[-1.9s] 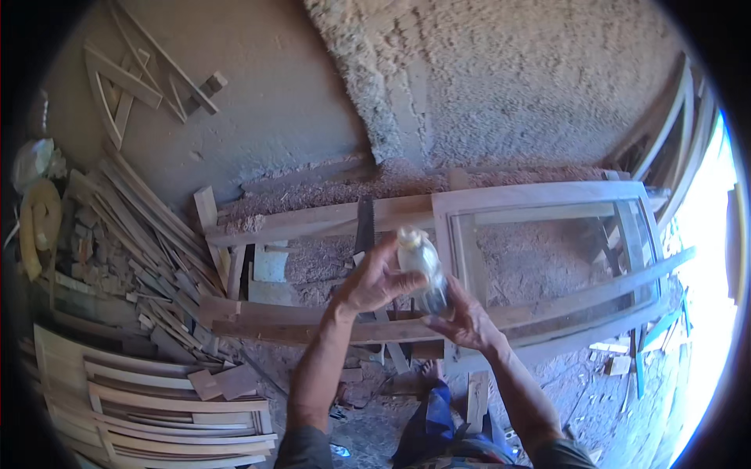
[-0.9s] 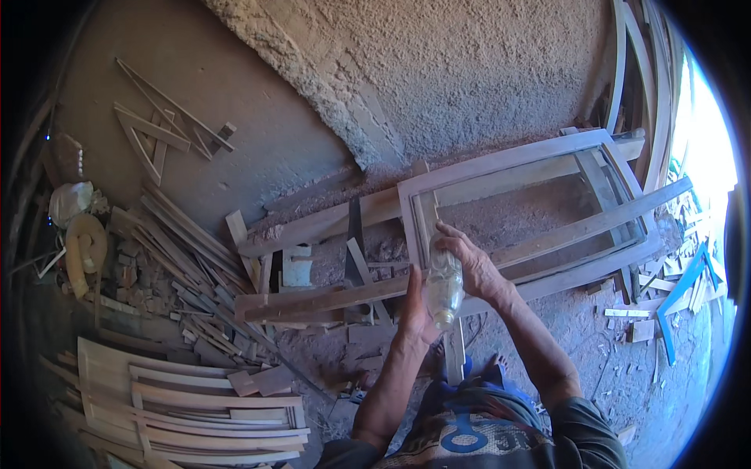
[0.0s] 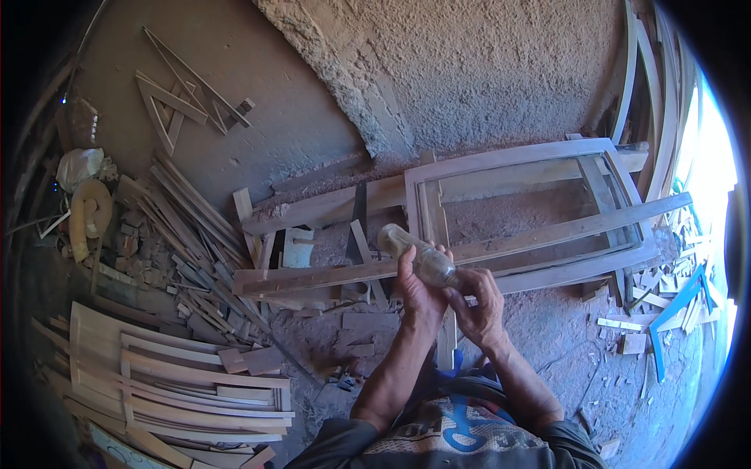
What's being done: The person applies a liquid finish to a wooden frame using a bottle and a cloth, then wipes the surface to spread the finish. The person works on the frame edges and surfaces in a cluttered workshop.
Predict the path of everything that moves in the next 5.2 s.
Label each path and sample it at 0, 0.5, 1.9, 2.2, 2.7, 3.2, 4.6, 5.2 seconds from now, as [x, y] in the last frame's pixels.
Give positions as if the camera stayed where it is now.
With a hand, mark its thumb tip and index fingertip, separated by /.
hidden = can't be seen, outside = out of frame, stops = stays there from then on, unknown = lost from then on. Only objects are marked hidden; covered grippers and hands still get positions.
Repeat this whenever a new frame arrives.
clear plastic bottle: [419, 257] [430, 260] [438, 249] [440, 245] [436, 248] [451, 243] [475, 237] [493, 247]
left hand: [404, 247]/[426, 243] [386, 237]/[402, 240] [383, 232]/[407, 228] [382, 227]/[415, 224] [389, 225]/[400, 227] [405, 219]/[419, 221] [426, 217]/[451, 215] [455, 224]/[471, 221]
right hand: [449, 292]/[459, 272] [577, 273]/[567, 235] [472, 268]/[486, 247] [476, 266]/[488, 247] [528, 245]/[527, 223] [554, 226]/[539, 201] [543, 225]/[520, 210] [581, 224]/[560, 195]

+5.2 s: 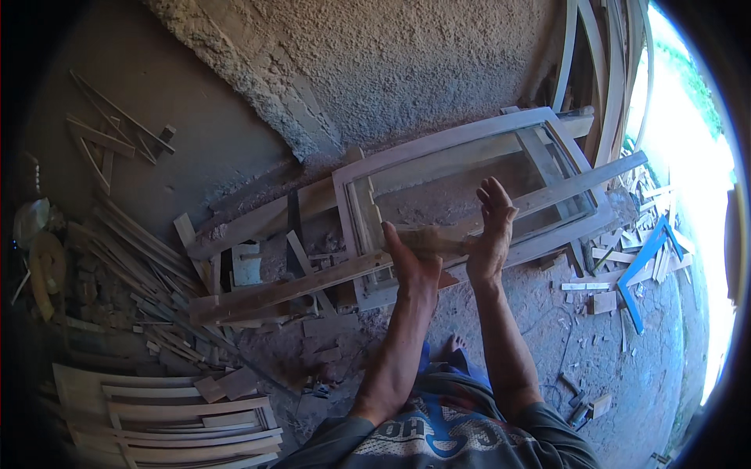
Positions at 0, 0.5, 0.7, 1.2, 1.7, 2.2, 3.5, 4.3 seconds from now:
clear plastic bottle: [429, 243] [414, 237] [410, 236] [418, 229] [412, 233] [408, 233] [457, 191] [415, 207]
left hand: [384, 225]/[403, 218] [367, 220]/[393, 214] [361, 218]/[380, 212] [376, 210]/[400, 204] [371, 214]/[387, 205] [369, 214]/[389, 205] [475, 164]/[446, 160] [397, 178]/[412, 186]
right hand: [521, 210]/[495, 179] [511, 211]/[484, 182] [534, 221]/[507, 181] [521, 208]/[505, 173] [520, 206]/[507, 172] [522, 210]/[499, 179] [558, 225]/[515, 180] [508, 194]/[454, 178]

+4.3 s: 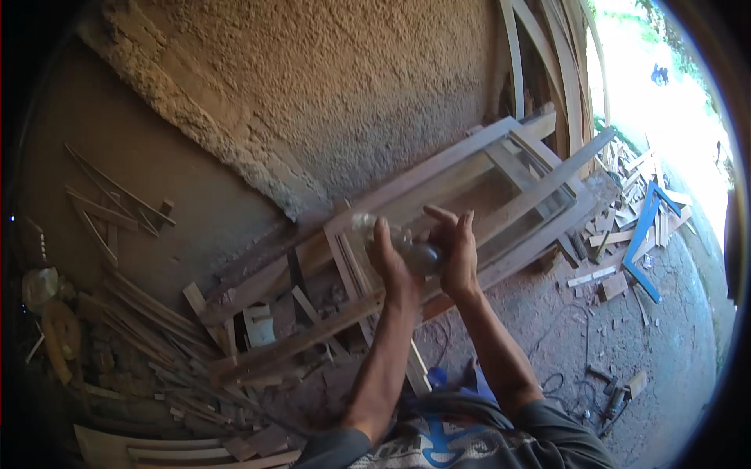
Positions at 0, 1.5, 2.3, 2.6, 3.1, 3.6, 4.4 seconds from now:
clear plastic bottle: [397, 243] [371, 243] [372, 243] [374, 242] [374, 244] [375, 245] [388, 261]
left hand: [374, 221]/[391, 225] [340, 229]/[376, 214] [335, 225]/[361, 223] [339, 224]/[361, 225] [341, 222]/[354, 225] [343, 223]/[351, 225] [364, 234]/[377, 238]
right hand: [473, 211]/[426, 210] [428, 180]/[381, 195] [409, 313]/[434, 302] [412, 306]/[433, 301] [426, 309]/[431, 301] [419, 308]/[438, 304] [495, 363]/[496, 351]

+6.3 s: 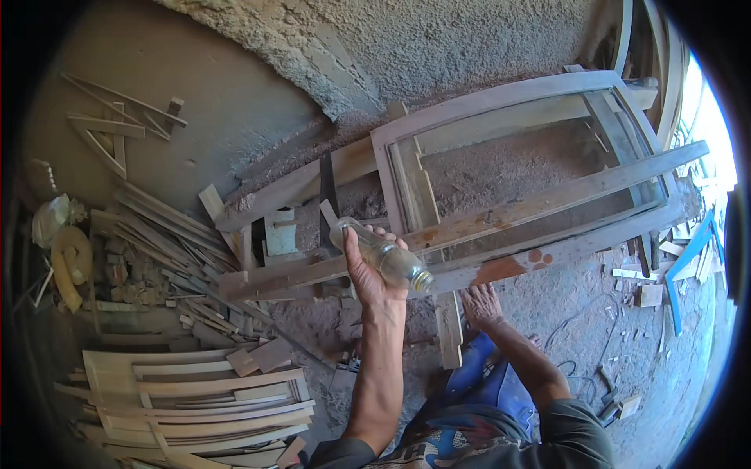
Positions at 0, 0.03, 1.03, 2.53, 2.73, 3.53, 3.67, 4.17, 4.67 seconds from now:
clear plastic bottle: [383, 254] [383, 254] [402, 242] [449, 214] [470, 213] [513, 214] [515, 216] stops
thin dark metal rod: hidden hidden hidden [555, 280] [581, 292] [590, 291] [589, 293] [592, 307] [581, 299]
left hand: [346, 231]/[369, 230] [347, 231]/[370, 230] [369, 215]/[392, 217] [406, 177]/[431, 182] [424, 172]/[445, 175] [474, 165]/[488, 169] [479, 167]/[492, 172] stops
right hand: [468, 306]/[461, 288] [467, 304]/[460, 286] [461, 293]/[456, 282] [555, 292]/[557, 288] [578, 295]/[581, 287] [597, 319]/[614, 327] [592, 319]/[608, 329] [603, 327]/[617, 336] [573, 327]/[587, 335]

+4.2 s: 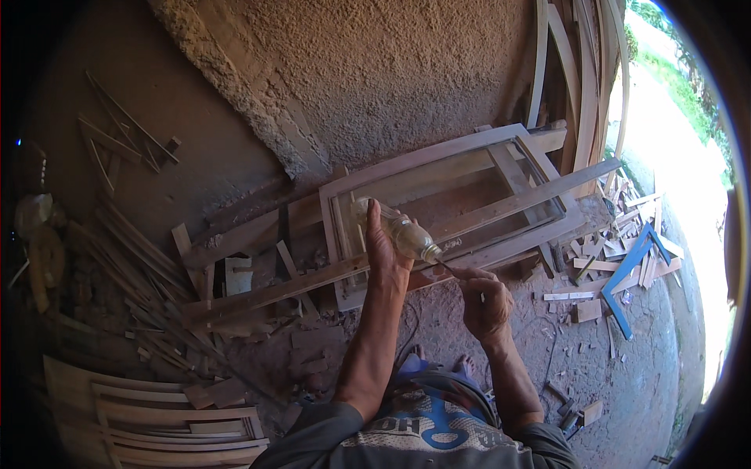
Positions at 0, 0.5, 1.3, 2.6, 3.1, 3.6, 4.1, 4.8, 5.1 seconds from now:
clear plastic bottle: [399, 231] [398, 231] [397, 230] [399, 236] [400, 244] [401, 244] [391, 261] [365, 298] [345, 302]
small thin-handled brush: hidden hidden hidden hidden hidden [444, 267] [452, 279] [370, 287] [351, 293]
left hand: [371, 201]/[383, 206] [370, 201]/[384, 207] [366, 199]/[383, 207] [369, 206]/[381, 211] [374, 213]/[386, 218] [371, 216]/[388, 220] [354, 250]/[376, 247] [335, 298]/[356, 282] [319, 301]/[341, 285]
right hand: [463, 281]/[472, 282] [443, 287]/[447, 285] [447, 289]/[453, 287] [451, 274]/[455, 262] [445, 279]/[448, 269] [467, 285]/[462, 273] [499, 292]/[492, 284] [400, 296]/[396, 296] [382, 298]/[378, 299]

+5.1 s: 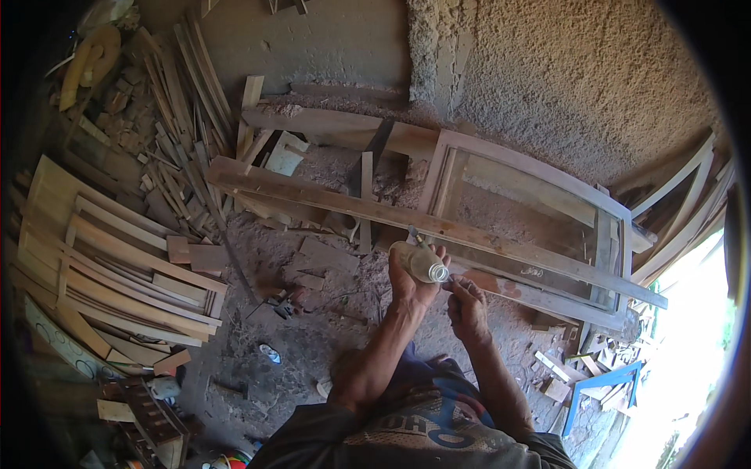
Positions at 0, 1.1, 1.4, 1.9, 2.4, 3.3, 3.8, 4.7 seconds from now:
clear plastic bottle: [419, 261] [374, 261] [373, 263] [362, 261] [462, 269] [505, 278] [527, 276] [457, 265]
small thin-handled brush: [432, 257] [380, 249] [375, 253] [373, 249] [474, 263] [516, 271] [519, 261] [462, 251]
small crumpled pale wad: hidden hidden hidden hidden [622, 333] [633, 307] [566, 291] [497, 278]
left hand: [394, 244]/[425, 241] [350, 246]/[376, 241] [350, 253]/[367, 248] [358, 244]/[371, 240] [458, 249]/[472, 246] [500, 254]/[514, 256] [491, 259]/[501, 251] [423, 257]/[441, 248]
right hand: [458, 282]/[452, 279] [418, 266]/[416, 261] [417, 288]/[414, 280] [441, 320]/[440, 302] [620, 332]/[621, 329] [630, 306]/[634, 297] [568, 304]/[570, 290] [488, 285]/[497, 269]

